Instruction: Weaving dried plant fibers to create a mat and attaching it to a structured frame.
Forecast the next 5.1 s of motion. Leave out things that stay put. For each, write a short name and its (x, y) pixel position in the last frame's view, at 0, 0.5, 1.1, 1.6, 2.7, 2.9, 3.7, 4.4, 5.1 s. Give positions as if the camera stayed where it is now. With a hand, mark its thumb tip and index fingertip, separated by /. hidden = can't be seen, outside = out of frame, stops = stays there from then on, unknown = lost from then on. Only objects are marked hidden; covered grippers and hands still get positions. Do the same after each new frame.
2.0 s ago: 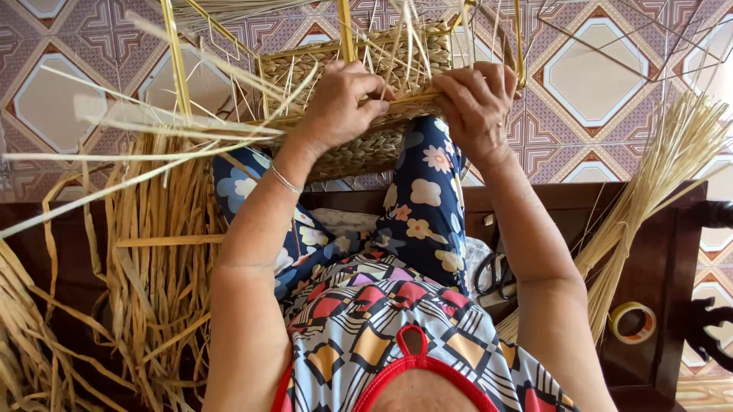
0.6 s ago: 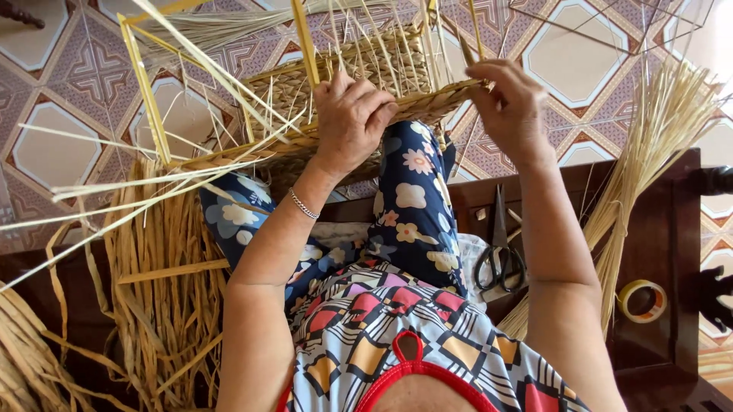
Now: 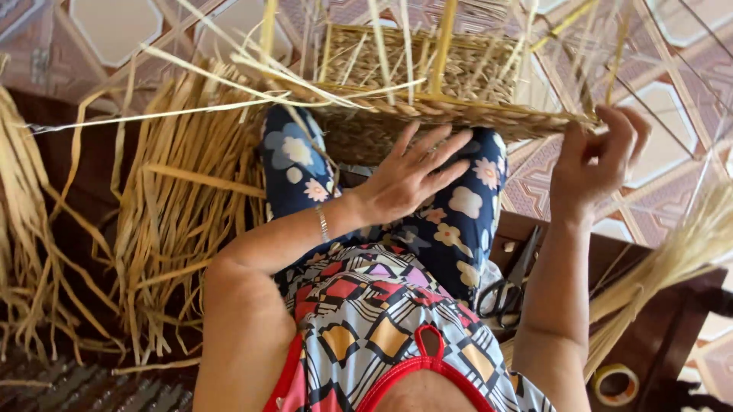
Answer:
woven basket on a yellow wire frame: (424, 86) (377, 94) (360, 109) (385, 86) (397, 76) (390, 74) (405, 69) (423, 76) (434, 75)
left hand: (431, 167)/(459, 153) (274, 125)/(243, 94) (368, 109)/(349, 45) (343, 119)/(348, 88) (443, 19)/(423, 0) (410, 22)/(402, 15) (356, 88)/(346, 89) (392, 38)/(396, 45) (392, 68)/(391, 73)
right hand: (575, 122)/(595, 109) (400, 117)/(395, 94) (341, 34)/(325, 42) (409, 109)/(476, 11) (388, 46)/(384, 38) (387, 57)/(380, 45) (385, 90)/(392, 93) (411, 89)/(415, 97) (449, 66)/(444, 62)

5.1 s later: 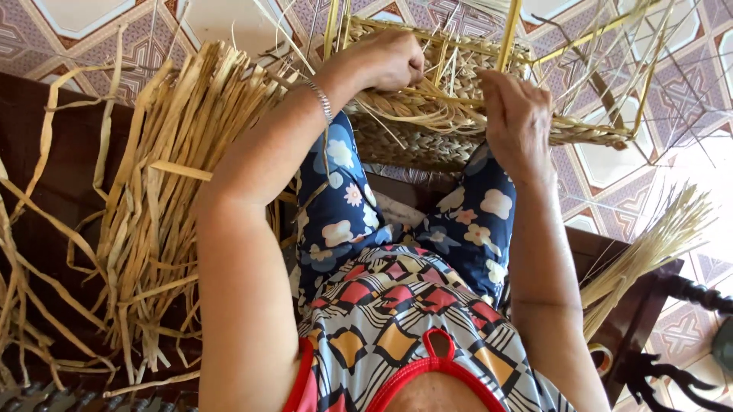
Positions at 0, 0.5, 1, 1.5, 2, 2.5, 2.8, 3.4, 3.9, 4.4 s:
right hand: (490, 85)/(483, 80) (450, 123)/(470, 92) (451, 108)/(480, 89) (461, 108)/(499, 76) (462, 107)/(505, 87) (410, 148)/(406, 132) (402, 145)/(391, 118) (386, 146)/(387, 104) (386, 155)/(385, 110) (387, 157)/(388, 123)

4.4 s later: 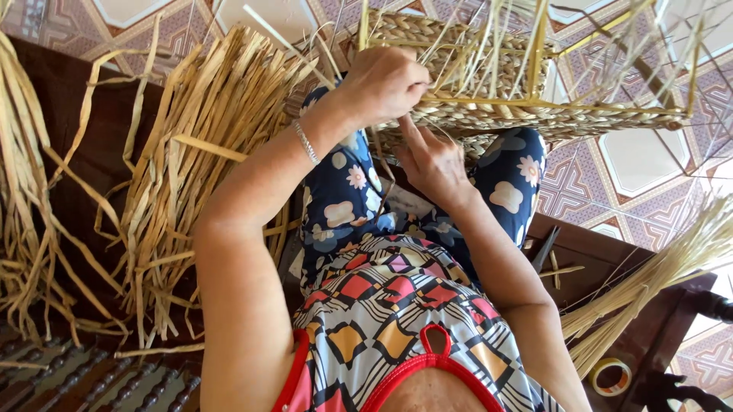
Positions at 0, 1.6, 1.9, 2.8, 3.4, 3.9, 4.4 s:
woven basket on a yellow wire frame: (481, 82) (459, 87) (463, 84) (463, 88) (473, 88) (468, 89) (498, 87)
left hand: (413, 78)/(404, 91) outside outside outside (413, 17)/(419, 9) (408, 12)/(418, 3) outside
right hand: (403, 147)/(406, 111) (430, 108)/(432, 101) (430, 111)/(434, 98) outside outside outside (642, 99)/(645, 93)

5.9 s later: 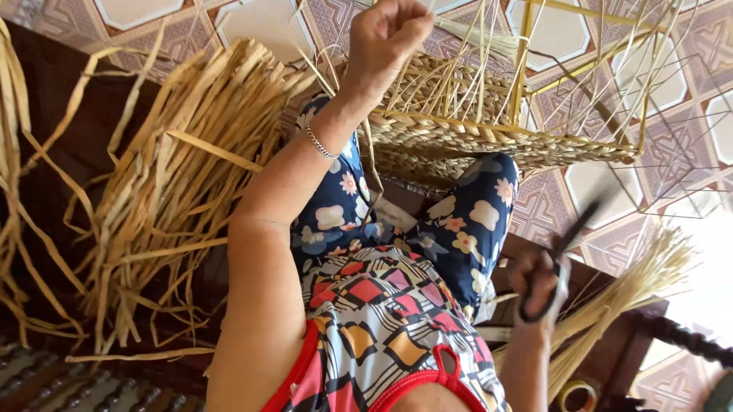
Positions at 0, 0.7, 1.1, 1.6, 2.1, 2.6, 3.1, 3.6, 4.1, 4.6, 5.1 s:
woven basket on a yellow wire frame: (470, 114) (467, 120) (476, 120) (473, 121) (483, 120) (477, 125) (477, 126) (475, 128) (470, 128) (479, 130) (478, 128)
large black scissors: (561, 250) (451, 138) (455, 134) (541, 98) (619, 131) (524, 167) (560, 137) (535, 142) (533, 153) (528, 147) (515, 137)
left hand: (426, 26)/(425, 28) (433, 45)/(432, 44) (433, 46)/(431, 47) (431, 55)/(429, 64) (414, 29)/(407, 12) (459, 21)/(456, 22) outside (462, 51)/outside (501, 35)/(498, 41) (504, 62)/(506, 67) (502, 65)/(502, 69)
right hand: (555, 278)/(547, 239) (451, 173)/(441, 132) (455, 167)/(439, 135) (513, 122)/(529, 66) (598, 153)/(579, 105) (513, 178)/(514, 147) (545, 160)/(532, 130) (524, 167)/(514, 138) (517, 185)/(518, 146) (492, 177)/(521, 138) (483, 161)/(505, 129)

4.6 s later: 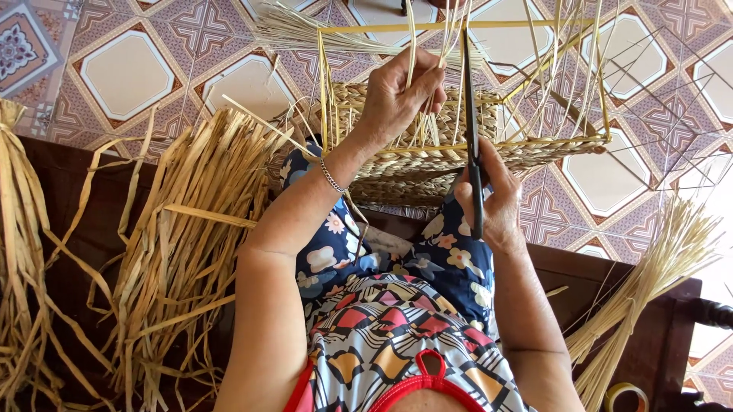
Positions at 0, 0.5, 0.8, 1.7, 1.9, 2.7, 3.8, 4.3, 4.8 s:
woven basket on a yellow wire frame: (429, 137) (429, 136) (429, 136) (438, 135) (437, 132) (431, 137) (436, 129) (437, 118) (431, 134)
large black scissors: (472, 143) (460, 136) (477, 139) (461, 158) (462, 159) (458, 177) (558, 273) (543, 297) hidden
left hand: (439, 71)/(444, 75) (437, 75)/(441, 78) (432, 70)/(439, 74) (434, 78)/(435, 78) (431, 78)/(431, 80) (426, 74)/(416, 47) (398, 77)/(385, 81) (428, 168)/(433, 156) (423, 207)/(439, 186)
right hand: (455, 178)/(479, 135) (446, 164)/(463, 130) (475, 177)/(466, 136) (464, 189)/(460, 150) (464, 186)/(457, 157) (463, 211)/(453, 166) (542, 278)/(568, 272) (523, 307)/(554, 302) (494, 225)/(494, 216)

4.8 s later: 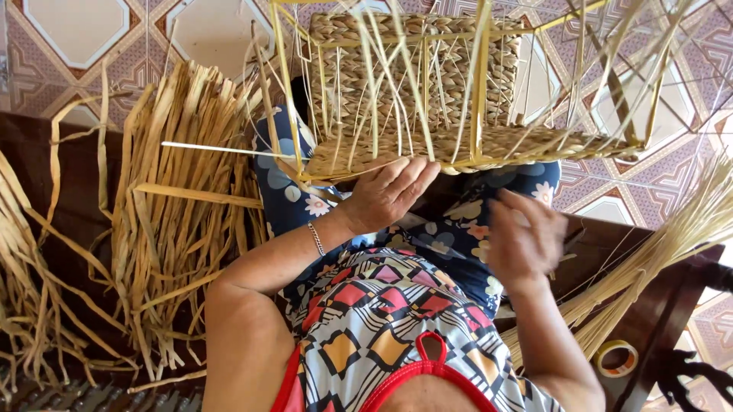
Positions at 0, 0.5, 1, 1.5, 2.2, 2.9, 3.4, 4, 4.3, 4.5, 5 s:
woven basket on a yellow wire frame: (429, 97) (411, 94) (401, 96) (402, 102) (397, 109) (418, 97) (430, 87) (429, 95) (423, 97) (421, 96) (417, 101)
left hand: (419, 185)/(437, 163) (427, 173)/(433, 144) (424, 179)/(434, 150) (307, 161)/(306, 145) (295, 126)/(299, 111) (288, 210)/(270, 211) (293, 127)/(305, 105) (340, 121)/(337, 121) (335, 118)/(334, 120) (336, 123)/(337, 122) (331, 129)/(325, 123)
right hand: (499, 206)/(499, 198) (447, 155)/(442, 132) (447, 148)/(442, 134) (460, 137)/(450, 121) (403, 150)/(398, 140) (412, 132)/(417, 125) (410, 153)/(417, 147) (365, 130)/(358, 104) (361, 131)/(366, 116) (358, 129)/(368, 122) (378, 142)/(375, 123)

